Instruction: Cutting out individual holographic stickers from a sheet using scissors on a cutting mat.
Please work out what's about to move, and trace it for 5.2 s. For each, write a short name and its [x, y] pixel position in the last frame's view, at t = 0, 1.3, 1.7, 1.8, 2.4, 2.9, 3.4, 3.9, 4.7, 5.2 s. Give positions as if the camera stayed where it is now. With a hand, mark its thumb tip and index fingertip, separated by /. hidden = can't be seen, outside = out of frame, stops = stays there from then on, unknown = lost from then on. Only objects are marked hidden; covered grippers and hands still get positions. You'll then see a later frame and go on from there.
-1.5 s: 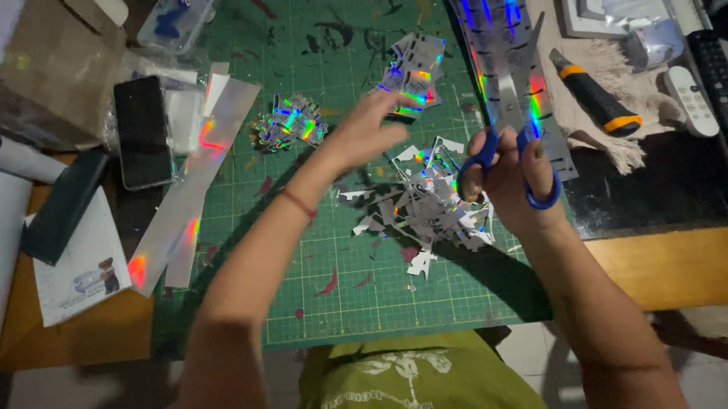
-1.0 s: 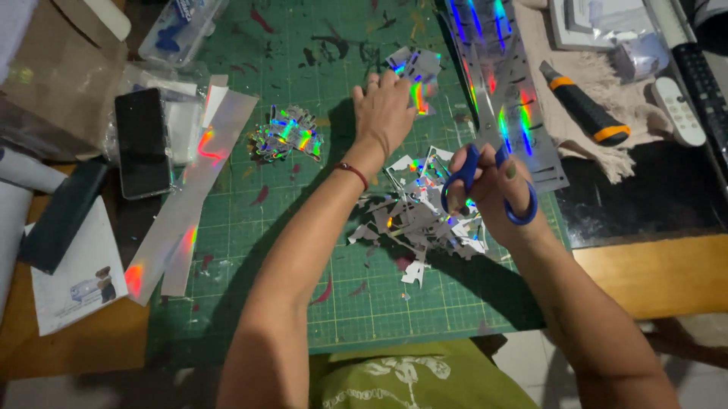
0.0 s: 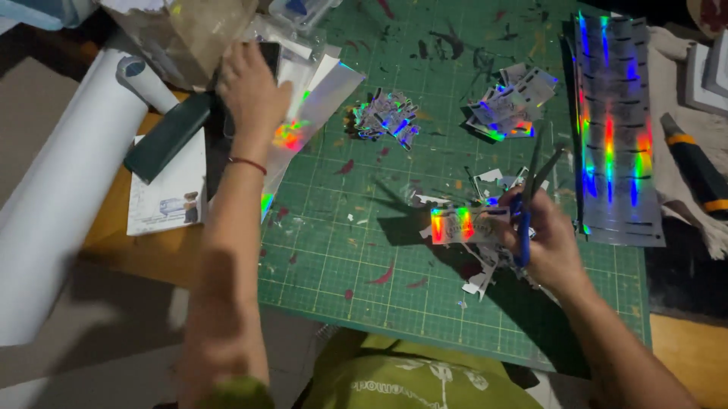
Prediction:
blue-handled scissors: [527, 198] [510, 195] [510, 197] stops
holographic sticker piece with black lettering: [469, 225] [456, 224] stops
left hand: [289, 82]/[251, 42] [219, 130]/[205, 93] [213, 137]/[214, 117] [215, 138]/[215, 120] [218, 149]/[219, 136] [219, 155]/[216, 137] [225, 91]/[233, 79] [196, 121]/[210, 79] [209, 141]/[219, 98] [226, 139]/[241, 97]
right hand: [495, 226]/[500, 203] [480, 233]/[489, 202] [483, 233]/[491, 202] [481, 234]/[490, 202] [481, 235]/[489, 205] [480, 236]/[488, 205] [483, 230]/[484, 202] [481, 230]/[483, 203] [478, 238]/[486, 208] [483, 239]/[489, 208]

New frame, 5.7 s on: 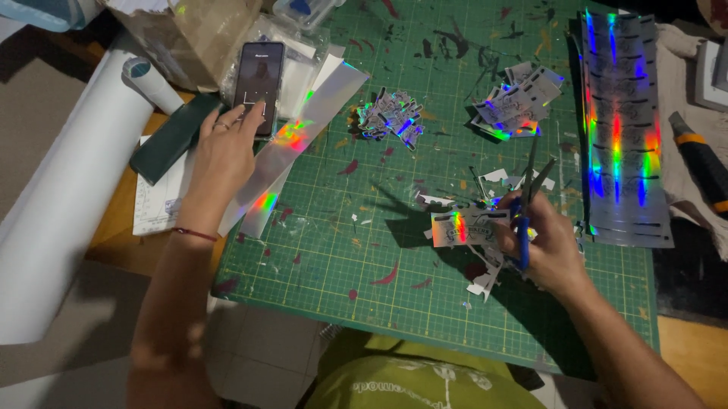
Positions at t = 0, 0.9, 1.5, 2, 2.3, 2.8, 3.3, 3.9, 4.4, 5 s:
blue-handled scissors: [524, 203] [524, 202] [593, 192] [573, 189] [508, 197] [483, 194] [490, 194] stops
holographic sticker piece with black lettering: [470, 228] [468, 227] [506, 204] [473, 163] [455, 136] [445, 140] [456, 154] stops
left hand: [243, 140]/[261, 106] [341, 188]/[355, 173] [495, 209]/[505, 204] [463, 173]/[458, 200] [445, 150]/[439, 182] [438, 146]/[416, 179] [470, 164]/[459, 187] [466, 173]/[462, 203] [471, 171]/[466, 198] [470, 172]/[464, 190]
right hand: [495, 242]/[504, 211] [494, 239]/[502, 209] [537, 218]/[553, 191] [521, 213]/[534, 192] [478, 242]/[483, 208] [456, 230]/[463, 198] [466, 234]/[463, 206] [472, 235]/[464, 207] [477, 235]/[463, 212] [475, 232]/[467, 207]

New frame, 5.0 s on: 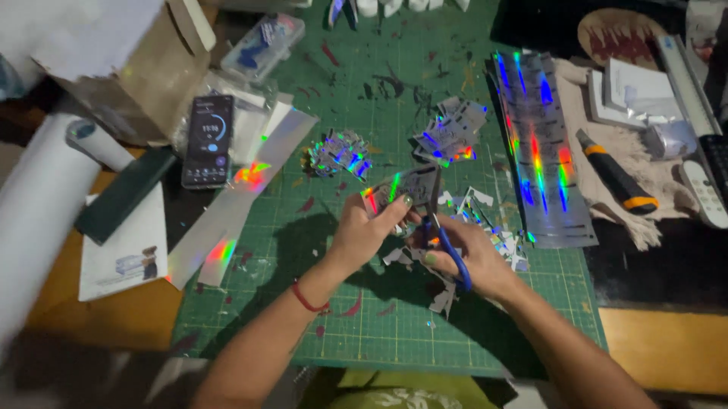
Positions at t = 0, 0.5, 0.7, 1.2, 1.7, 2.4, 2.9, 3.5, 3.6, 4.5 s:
blue-handled scissors: [433, 217] [436, 217] [440, 211] [480, 196] [485, 195] [434, 221] [427, 225] stops
holographic sticker piece with black lettering: [400, 191] [395, 194] [399, 192] [425, 211] [429, 220] [393, 195] [397, 201] stops
left hand: [409, 203]/[408, 219] [403, 201]/[404, 222] [407, 199]/[408, 221] [428, 220]/[417, 242] [443, 245]/[437, 221] [408, 196]/[410, 218] [412, 202]/[411, 229] [417, 201]/[419, 222] [417, 201]/[420, 223] [411, 201]/[413, 227]
right hand: [422, 257]/[414, 234] [419, 254]/[413, 222] [422, 247]/[419, 216] [449, 218]/[454, 212] [454, 218]/[459, 215] [414, 266]/[411, 232] [410, 267]/[409, 246] [410, 270]/[411, 250] stops

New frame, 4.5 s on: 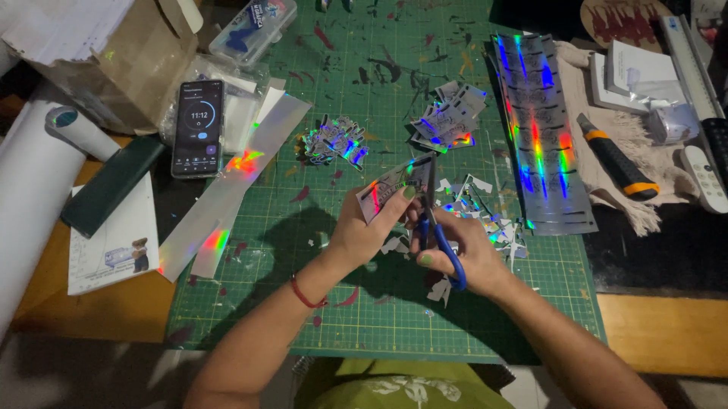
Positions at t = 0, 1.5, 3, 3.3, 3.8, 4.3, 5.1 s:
holographic sticker piece with black lettering: [396, 187] [401, 200] [386, 185] [383, 177] [388, 174] [390, 174] [394, 175]
left hand: [410, 188]/[413, 214] [416, 200]/[415, 206] [402, 199]/[404, 189] [398, 187]/[402, 168] [400, 181]/[403, 190] [406, 175]/[396, 199] [402, 190]/[404, 190]

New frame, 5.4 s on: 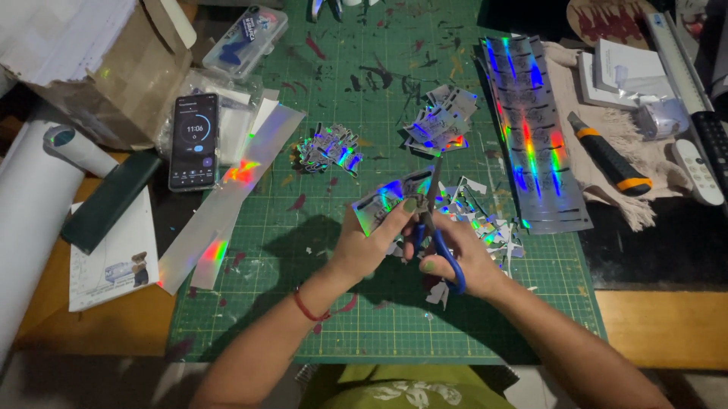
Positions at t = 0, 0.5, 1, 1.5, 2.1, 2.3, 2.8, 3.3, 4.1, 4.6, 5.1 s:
blue-handled scissors: [429, 218] [429, 217] [428, 215] [430, 215] [431, 213] [432, 210] [427, 217] [426, 221] [419, 219] [423, 221] [414, 218]
holographic sticker piece with black lettering: [392, 200] [393, 202] [390, 202] [391, 200] [392, 200] [390, 201] [391, 219] [400, 229] [385, 234] [395, 233] [380, 234]
left hand: [411, 204]/[415, 224] [406, 192]/[403, 215] [406, 202]/[402, 224] [412, 209]/[405, 219] [408, 197]/[406, 220] [413, 204]/[406, 225] [403, 191]/[400, 195] [404, 196]/[404, 207] [397, 201]/[396, 209] [401, 202]/[400, 214] [388, 206]/[390, 213]
right hand: [413, 267]/[404, 234] [422, 270]/[402, 236] [415, 266]/[409, 241] [411, 263]/[409, 243] [411, 258]/[414, 241] [416, 261]/[418, 243] [423, 260]/[425, 242] [412, 261]/[412, 248] [419, 269]/[421, 254] [412, 264]/[411, 250] [416, 268]/[419, 253]

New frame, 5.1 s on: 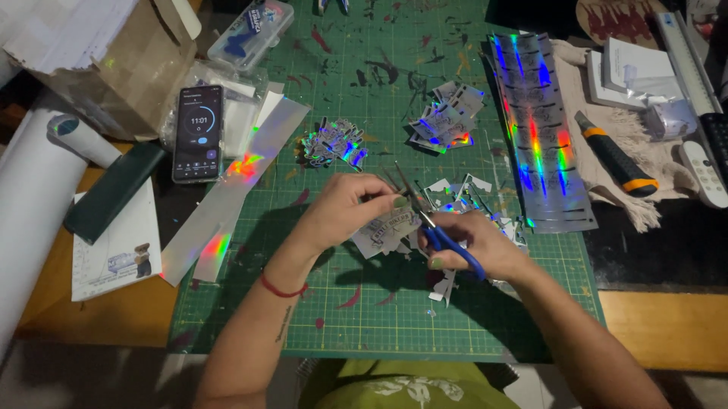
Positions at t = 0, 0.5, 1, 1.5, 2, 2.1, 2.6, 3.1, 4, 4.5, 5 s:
blue-handled scissors: [421, 214] [421, 219] [424, 220] [433, 219] [437, 219] [437, 218] [435, 219] [435, 213] [434, 210] stops
holographic sticker piece with black lettering: [386, 229] [376, 224] [387, 230] [408, 235] [426, 235] [427, 234] [429, 233] [418, 229] [404, 222] [398, 217] [389, 213]
left hand: [395, 201]/[397, 208] [392, 202]/[395, 205] [405, 205]/[404, 210] [410, 204]/[413, 219] [419, 200]/[411, 221] [420, 201]/[412, 220] [421, 198]/[409, 221] [417, 196]/[409, 213] [410, 194]/[417, 179] [405, 191]/[415, 181] [401, 190]/[410, 179]
right hand: [422, 264]/[424, 250] [424, 262]/[428, 254] [415, 266]/[410, 249] [421, 263]/[410, 245] [425, 263]/[418, 245] [423, 262]/[416, 244] [424, 263]/[421, 248] [420, 255]/[421, 245] [416, 247]/[417, 237] [418, 247]/[421, 240] [421, 251]/[424, 240]

